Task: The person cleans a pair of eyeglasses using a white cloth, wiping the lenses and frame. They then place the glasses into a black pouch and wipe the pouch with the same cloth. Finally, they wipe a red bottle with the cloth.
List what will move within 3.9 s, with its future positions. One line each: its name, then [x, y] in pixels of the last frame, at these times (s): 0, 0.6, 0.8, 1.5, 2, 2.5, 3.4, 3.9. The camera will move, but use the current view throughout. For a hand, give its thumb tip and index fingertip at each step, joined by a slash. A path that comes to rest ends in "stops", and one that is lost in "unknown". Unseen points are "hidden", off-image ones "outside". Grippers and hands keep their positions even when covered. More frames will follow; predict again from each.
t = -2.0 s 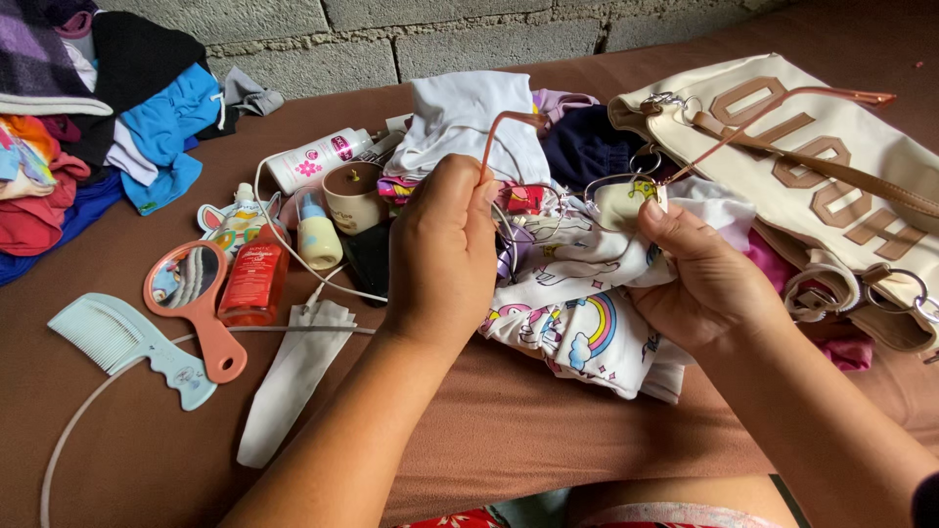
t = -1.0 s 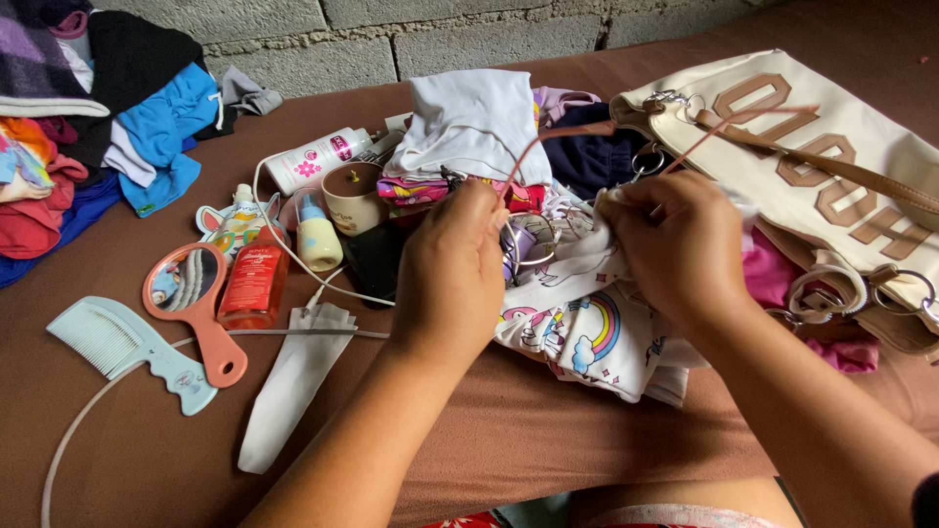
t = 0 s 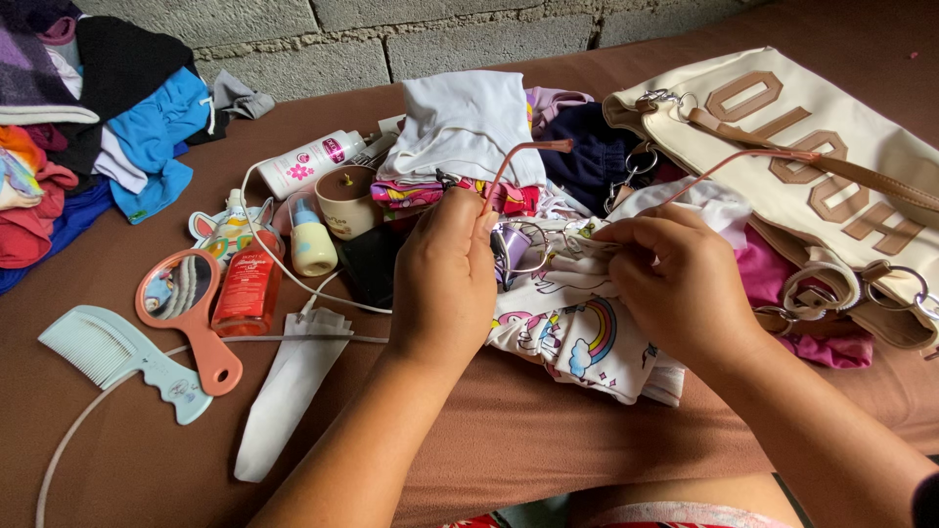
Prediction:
wire-frame eyeglasses with pink arms: [565, 232] [557, 205] [544, 210] [540, 215] [535, 211] [579, 205] [586, 214] [586, 209]
white unicorn-print cloth: [575, 315] [574, 312] [570, 312] [569, 307] [573, 309] [584, 303] [587, 298] [588, 296]
left hand: [489, 215]/[479, 222] [488, 197]/[481, 204] [467, 196]/[462, 201] [469, 201]/[462, 208] [457, 194]/[453, 203] [505, 215]/[503, 220] [515, 220]/[507, 231] [511, 223]/[504, 232]
right hand: [622, 258]/[606, 239] [600, 237]/[588, 209] [610, 242]/[593, 228] [619, 241]/[599, 216] [640, 238]/[626, 219] [656, 196]/[625, 183] [641, 208]/[604, 181] [657, 199]/[635, 182]

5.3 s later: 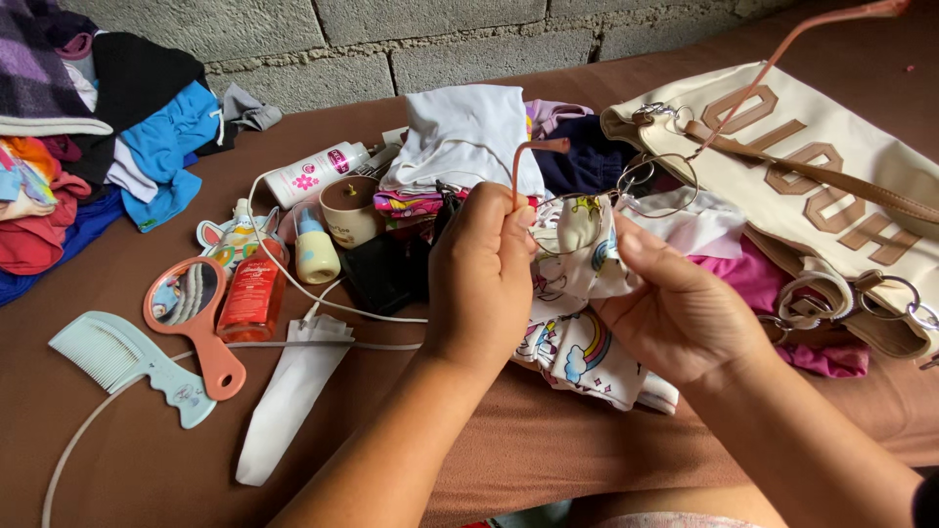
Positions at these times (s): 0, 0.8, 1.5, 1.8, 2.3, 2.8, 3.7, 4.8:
wire-frame eyeglasses with pink arms: [613, 197] [611, 188] [621, 185] [639, 187] [607, 175] [610, 177] [635, 189] [580, 168]
white unicorn-print cloth: [587, 301] [588, 304] [588, 305] [580, 319] [578, 307] [579, 299] [588, 306] [578, 307]
left hand: [525, 207]/[521, 220] [535, 206]/[528, 213] [536, 200]/[531, 207] [547, 198]/[545, 202] [523, 188]/[516, 199] [529, 189]/[524, 198] [537, 198]/[535, 201] [500, 169]/[493, 182]
right hand: [629, 234]/[598, 210] [623, 224]/[591, 208] [631, 221]/[591, 208] [596, 248]/[551, 215] [604, 239]/[589, 203] [627, 192]/[628, 192] [599, 229]/[577, 207] [642, 223]/[613, 199]

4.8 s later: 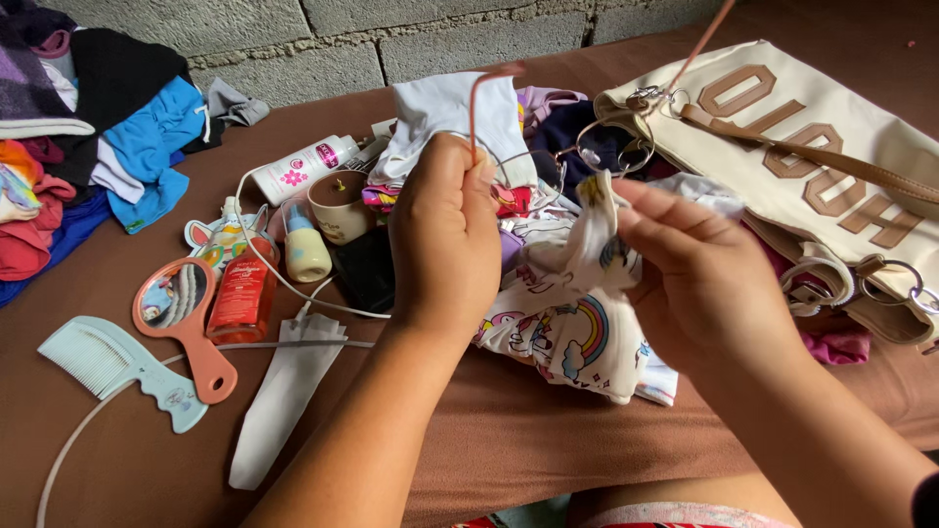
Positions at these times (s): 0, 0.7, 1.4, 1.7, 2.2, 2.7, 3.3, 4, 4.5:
wire-frame eyeglasses with pink arms: [566, 158] [570, 193] [542, 195] [531, 219] [527, 232] [534, 170] [546, 200] [567, 183] [578, 179]
white unicorn-print cloth: [569, 301] [535, 336] [564, 305] [562, 314] [563, 309] [567, 294] [562, 296] [571, 311] [571, 311]
left hand: [485, 162]/[478, 176] [499, 193]/[490, 205] [469, 195]/[460, 204] [468, 220]/[466, 223] [459, 208]/[451, 217] [445, 175]/[445, 188] [461, 198]/[454, 212] [476, 192]/[475, 203] [499, 190]/[491, 201]
right hand: [632, 213]/[603, 190] [537, 259]/[512, 222] [620, 204]/[614, 173] [574, 235]/[553, 209] [607, 270]/[572, 249] [642, 192]/[620, 177] [666, 200]/[625, 174] [715, 75]/[621, 152] [632, 135]/[636, 160]

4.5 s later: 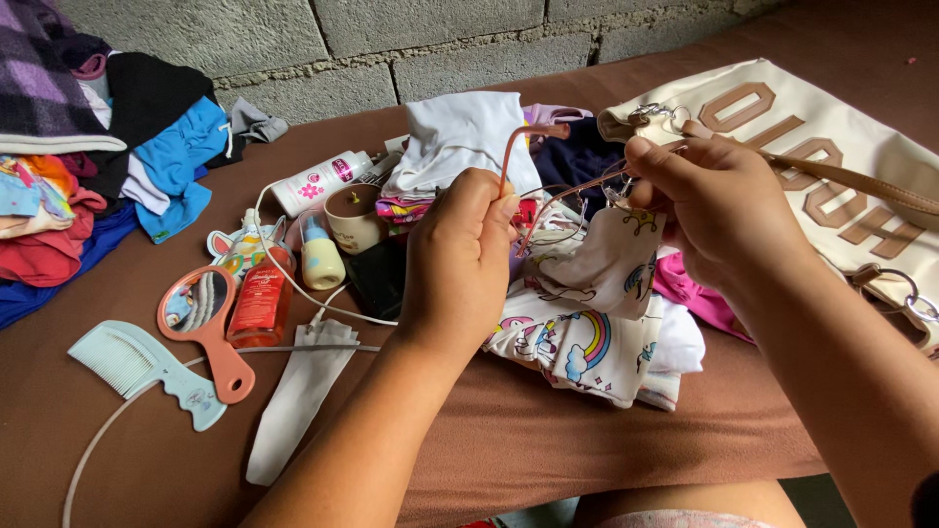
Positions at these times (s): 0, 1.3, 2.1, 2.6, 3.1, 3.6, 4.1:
wire-frame eyeglasses with pink arms: [587, 188] [589, 189] [641, 165] [590, 186] [551, 221] [549, 254] [548, 232]
left hand: [512, 197]/[504, 208] [516, 205]/[545, 140] [464, 222]/[432, 222] [527, 189]/[511, 154] [503, 209]/[494, 214] [524, 248]/[522, 241] [471, 195]/[478, 183]
right hand: [639, 146]/[643, 170] [656, 180]/[628, 184] [714, 157]/[698, 158] [665, 166]/[624, 172] [637, 197]/[614, 196] [606, 244]/[592, 233] [608, 227]/[596, 223]

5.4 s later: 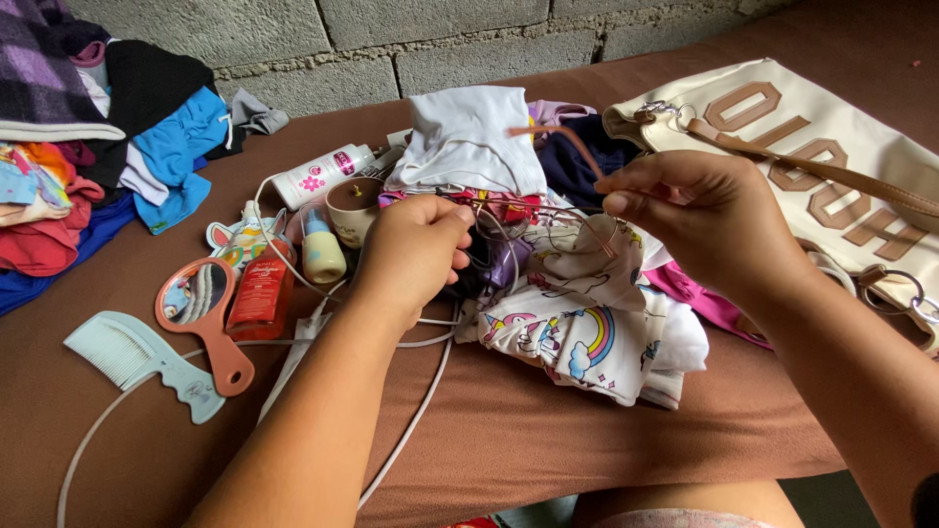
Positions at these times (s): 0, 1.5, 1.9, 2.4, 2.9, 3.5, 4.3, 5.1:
wire-frame eyeglasses with pink arms: [540, 220] [527, 170] [528, 177] [542, 150] [533, 171] [510, 150] stops
black fabric pouch: [472, 267] [472, 267] [472, 267] [466, 251] [463, 252] [464, 246] [474, 234] [547, 184]
left hand: [471, 211]/[472, 224] [466, 167]/[460, 172] [470, 172]/[470, 171] [471, 232]/[458, 210] [457, 246]/[434, 232] [453, 203]/[452, 209] [445, 168]/[439, 165] [508, 248]/[511, 235]
right hand: [614, 205]/[608, 194] [624, 190]/[605, 193] [598, 215]/[582, 217] [604, 173]/[598, 173] [564, 208]/[571, 204] [482, 207]/[469, 194] [511, 188]/[505, 188] [557, 143]/[549, 141]

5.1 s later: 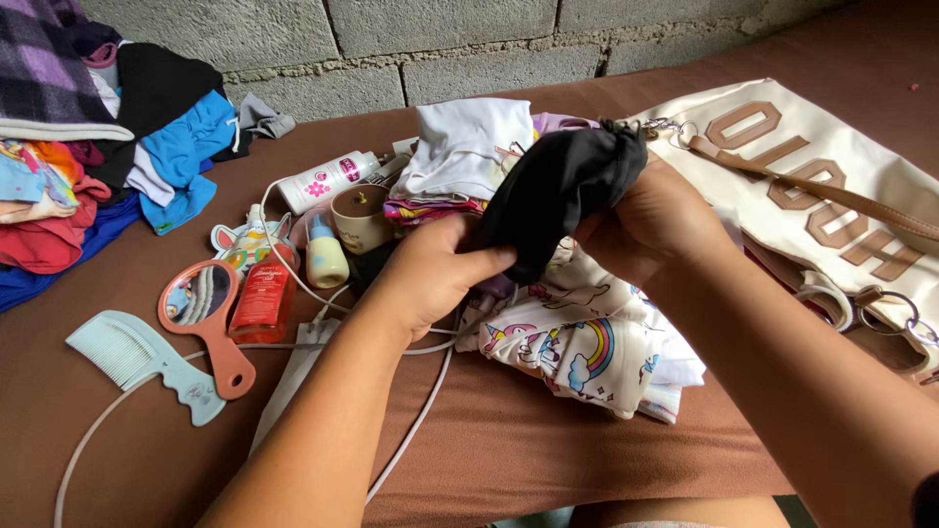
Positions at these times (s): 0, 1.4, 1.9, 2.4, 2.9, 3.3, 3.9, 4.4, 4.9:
black fabric pouch: [558, 191] [549, 210] [531, 198] [529, 218] [550, 154] [553, 203] [424, 214] [476, 207] hidden
small blue and white clip-like object: hidden hidden hidden hidden hidden hidden [638, 180] [633, 196] [654, 206]
left hand: [513, 253]/[516, 239] [498, 214]/[489, 215] [412, 177]/[418, 183] [429, 158]/[440, 167] [433, 109]/[496, 105] [508, 157]/[535, 159] [410, 207]/[372, 201] [499, 209]/[469, 170] [529, 191]/[572, 173]
right hand: [566, 150]/[558, 147] [559, 240]/[555, 235] [557, 245]/[551, 224] [584, 214]/[564, 206] [601, 208]/[562, 209] [598, 238]/[576, 207] [669, 165]/[615, 170] [665, 178]/[614, 184] [670, 221]/[655, 216]

